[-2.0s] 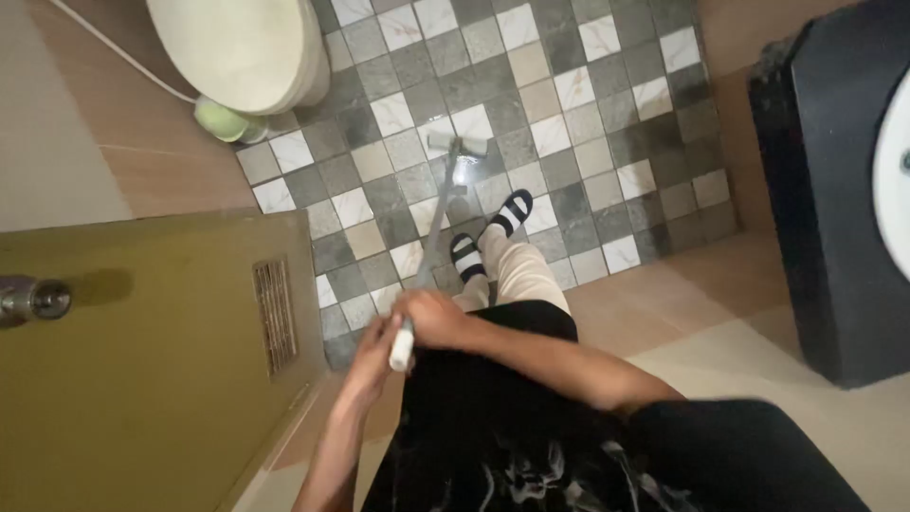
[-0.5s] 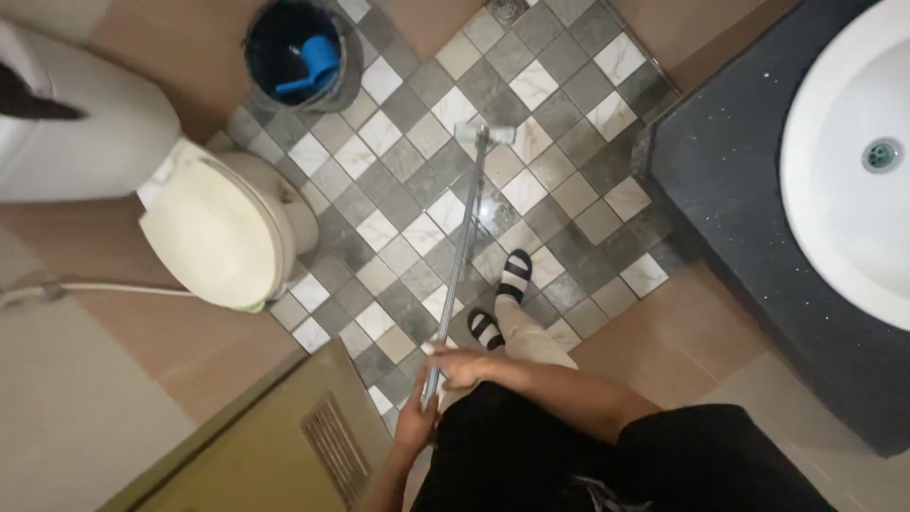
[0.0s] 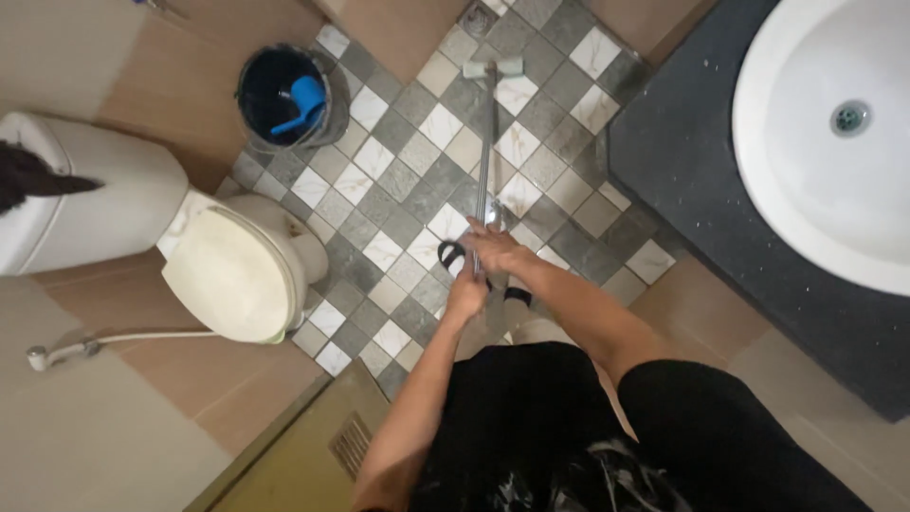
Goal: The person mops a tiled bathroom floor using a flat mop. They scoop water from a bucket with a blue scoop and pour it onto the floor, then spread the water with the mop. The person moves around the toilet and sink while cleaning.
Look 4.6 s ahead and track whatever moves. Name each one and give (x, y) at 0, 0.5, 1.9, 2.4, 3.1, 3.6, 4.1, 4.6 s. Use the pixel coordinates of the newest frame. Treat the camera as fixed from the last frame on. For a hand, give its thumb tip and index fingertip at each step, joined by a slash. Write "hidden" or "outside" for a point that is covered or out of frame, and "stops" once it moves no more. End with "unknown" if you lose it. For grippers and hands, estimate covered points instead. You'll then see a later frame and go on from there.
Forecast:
long-handled flat mop: (485, 164) (489, 138) (486, 129) (558, 107) (492, 232) (500, 201) (472, 226) (457, 208)
left hand: (478, 266)/(476, 257) (450, 246)/(447, 228) (403, 221)/(409, 203) (515, 200)/(511, 182) (449, 353)/(447, 353) (484, 330)/(476, 330) (476, 352)/(476, 363) (440, 308)/(445, 316)
right hand: (488, 263)/(461, 243) (443, 225)/(443, 209) (441, 189)/(446, 183) (507, 194)/(507, 174) (465, 314)/(460, 298) (491, 269)/(484, 253) (478, 296)/(477, 281) (434, 268)/(449, 250)

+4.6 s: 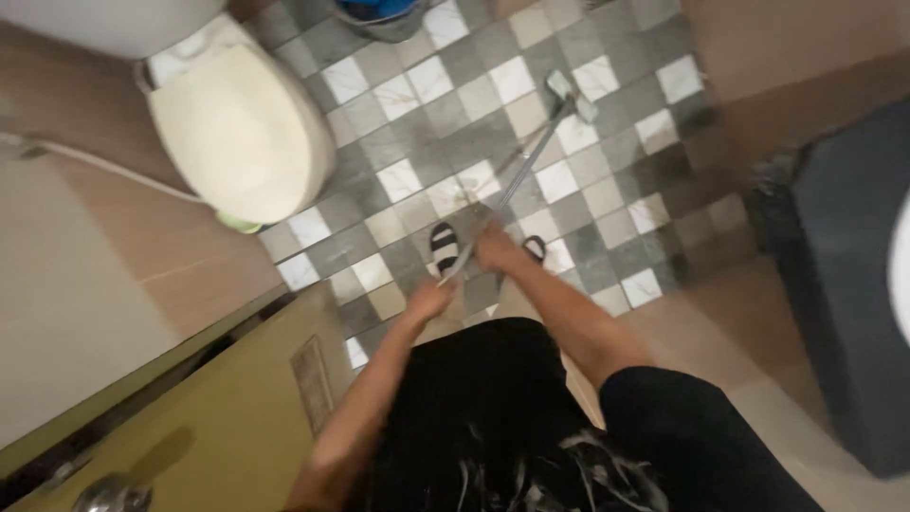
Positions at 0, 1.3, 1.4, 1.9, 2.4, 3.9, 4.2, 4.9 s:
long-handled flat mop: (512, 188) (388, 218) (408, 183) (479, 124) (511, 134) (517, 157) (579, 94) (471, 195)
left hand: (451, 282)/(450, 291) (318, 344)/(322, 335) (348, 306)/(351, 298) (441, 228)/(439, 207) (453, 219)/(456, 208) (419, 245)/(402, 258) (490, 184)/(474, 194) (370, 303)/(373, 310)
right hand: (465, 239)/(482, 227) (348, 310)/(338, 291) (357, 281)/(351, 267) (455, 192)/(448, 174) (470, 207)/(473, 172) (446, 232)/(446, 207) (519, 164)/(510, 148) (412, 284)/(401, 267)

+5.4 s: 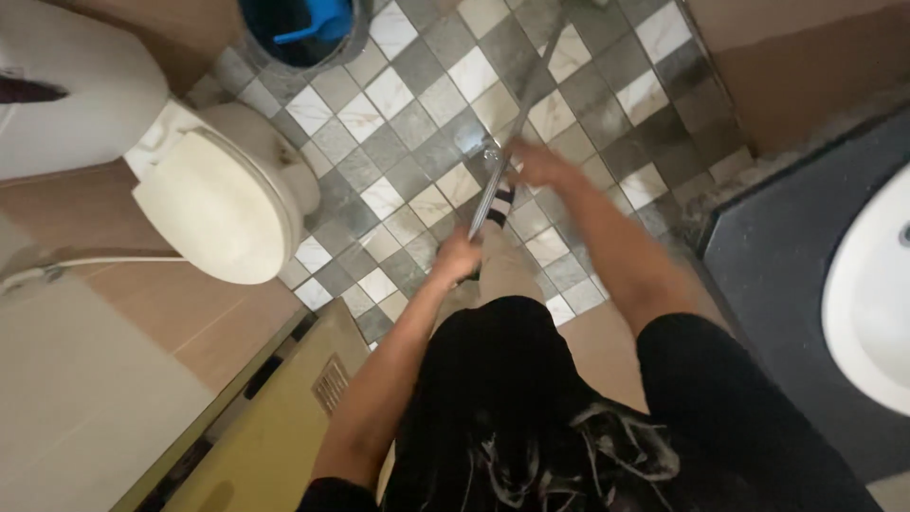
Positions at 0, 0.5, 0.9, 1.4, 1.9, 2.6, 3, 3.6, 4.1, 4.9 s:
long-handled flat mop: (520, 121) (447, 190) (402, 360) (415, 209) (401, 307) (417, 203) (396, 316) (370, 216) (347, 325) (270, 210)
left hand: (483, 240)/(474, 226) (398, 320)/(395, 310) outside (448, 299)/(440, 292) (406, 432)/(396, 420) (443, 263)/(457, 276) (391, 444)/(397, 433) (395, 308)/(404, 303) (377, 457)/(382, 449) (347, 299)/(356, 293)
right hand: (500, 184)/(497, 149) (431, 282)/(425, 235) (420, 436)/(388, 418) (445, 293)/(420, 258) (423, 405)/(402, 374) (447, 268)/(424, 240) (404, 419)/(394, 384) (402, 287)/(380, 264) (381, 423)/(364, 392) (347, 314)/(323, 286)

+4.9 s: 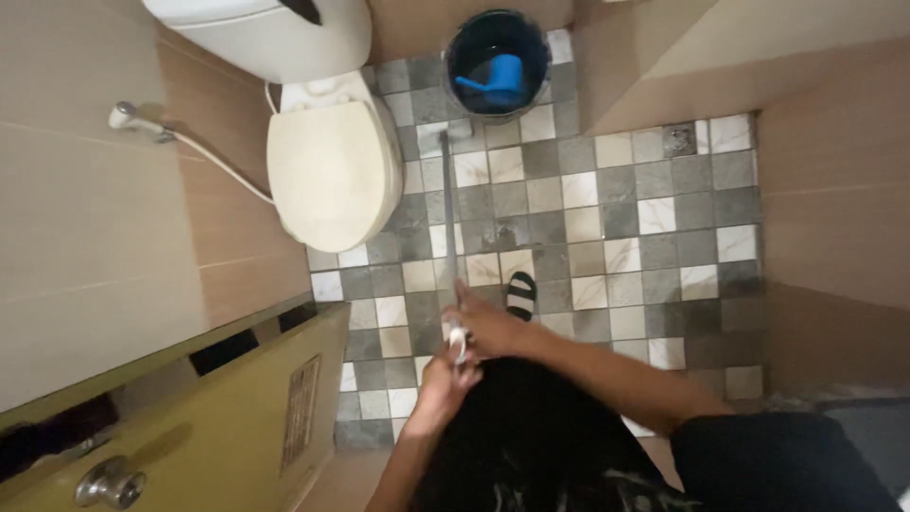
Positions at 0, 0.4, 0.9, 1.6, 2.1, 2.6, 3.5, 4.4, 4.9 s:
long-handled flat mop: (449, 225) (454, 171) (491, 212) (477, 184) (480, 198) (477, 228) (503, 249) (503, 238) (520, 243)
left hand: (459, 338)/(466, 336) (468, 270)/(475, 274) (512, 297)/(512, 310) (506, 268)/(508, 283) (527, 276)/(531, 295) (534, 298)/(535, 319) (545, 327)/(544, 346) (491, 321)/(494, 333) (515, 357)/(520, 372)
right hand: (459, 353)/(449, 315) (471, 275)/(450, 241) (497, 317)/(483, 282) (494, 297)/(479, 248) (504, 305)/(488, 256) (519, 338)/(494, 279) (511, 338)/(505, 316) (486, 333)/(475, 297) (514, 353)/(499, 327)

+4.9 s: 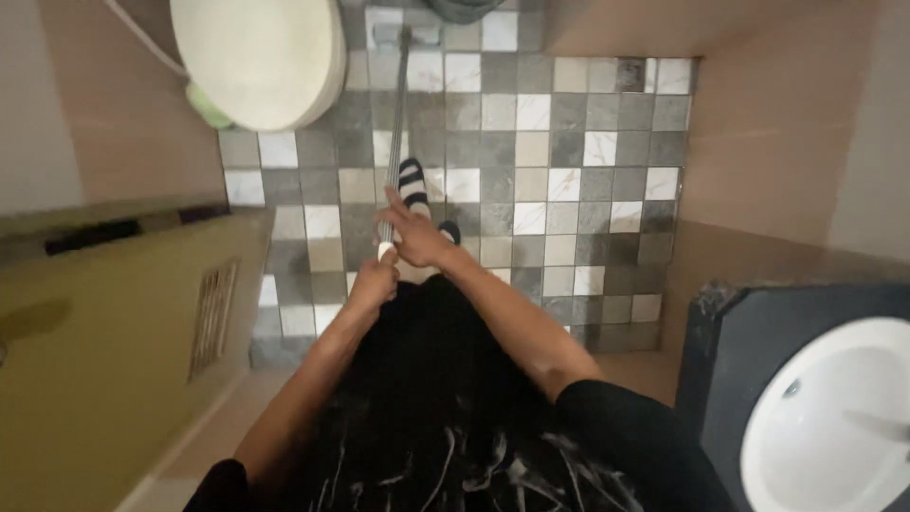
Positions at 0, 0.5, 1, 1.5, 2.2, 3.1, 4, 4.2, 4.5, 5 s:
long-handled flat mop: (397, 135) (422, 115) (406, 58) (388, 71) (397, 50) (426, 101) (327, 349) (349, 379) (405, 373) (403, 321)
blue plastic water scoop: outside outside outside outside outside outside (131, 349) (149, 468) (229, 498) (309, 466)
left hand: (392, 257)/(397, 273) (420, 236)/(414, 246) (383, 156)/(380, 171) (411, 19)/(414, 24) (420, 5)/(421, 17) (438, 61)/(439, 69) (334, 350)/(337, 351) (358, 376)/(355, 376) (409, 359)/(406, 366) (393, 305)/(405, 312)
right hand: (389, 252)/(372, 223) (452, 169)/(443, 163) (458, 0)/(457, 4) outside (521, 26)/(529, 17) (535, 5)/(543, 18) (280, 271)/(288, 263) (271, 329)/(279, 320) (277, 369)/(277, 354) (313, 375)/(309, 368)

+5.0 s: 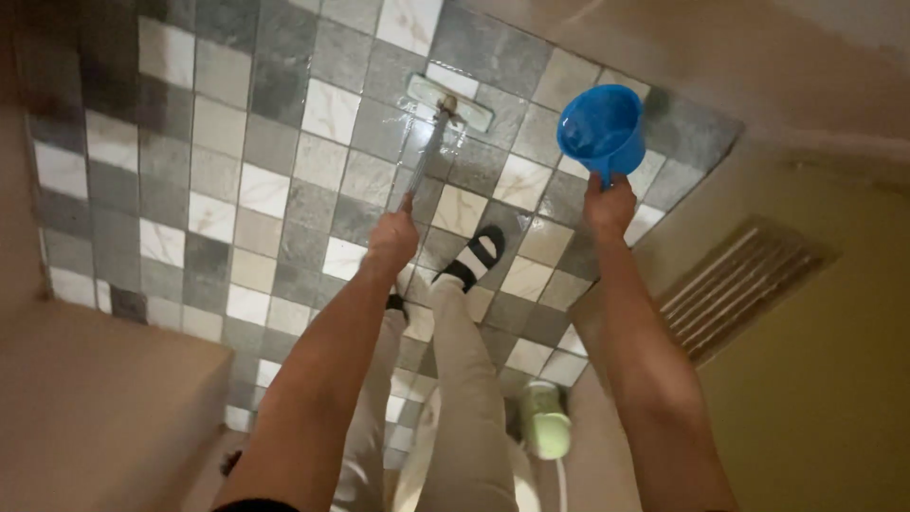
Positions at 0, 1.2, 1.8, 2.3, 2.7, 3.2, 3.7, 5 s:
long-handled flat mop: (414, 188) (432, 224) (440, 219) (448, 220) (448, 217) (451, 233) (461, 244) (409, 255)
blue plastic water scoop: (601, 131) (615, 37) (498, 26) outside outside outside outside (273, 390)
left hand: (405, 226)/(405, 199) (432, 272)/(428, 249) (441, 260)/(434, 253) (451, 263)/(444, 263) (448, 263)/(449, 268) (458, 280)/(451, 274) (472, 292)/(468, 287) (453, 278)/(452, 277)
right hand: (599, 172)/(603, 179) (646, 109)/(649, 121) (560, 105)/(565, 104) (621, 92)/(625, 105) (684, 57)/(693, 52) outside/(547, 1) (689, 7)/outside (385, 344)/(374, 343)

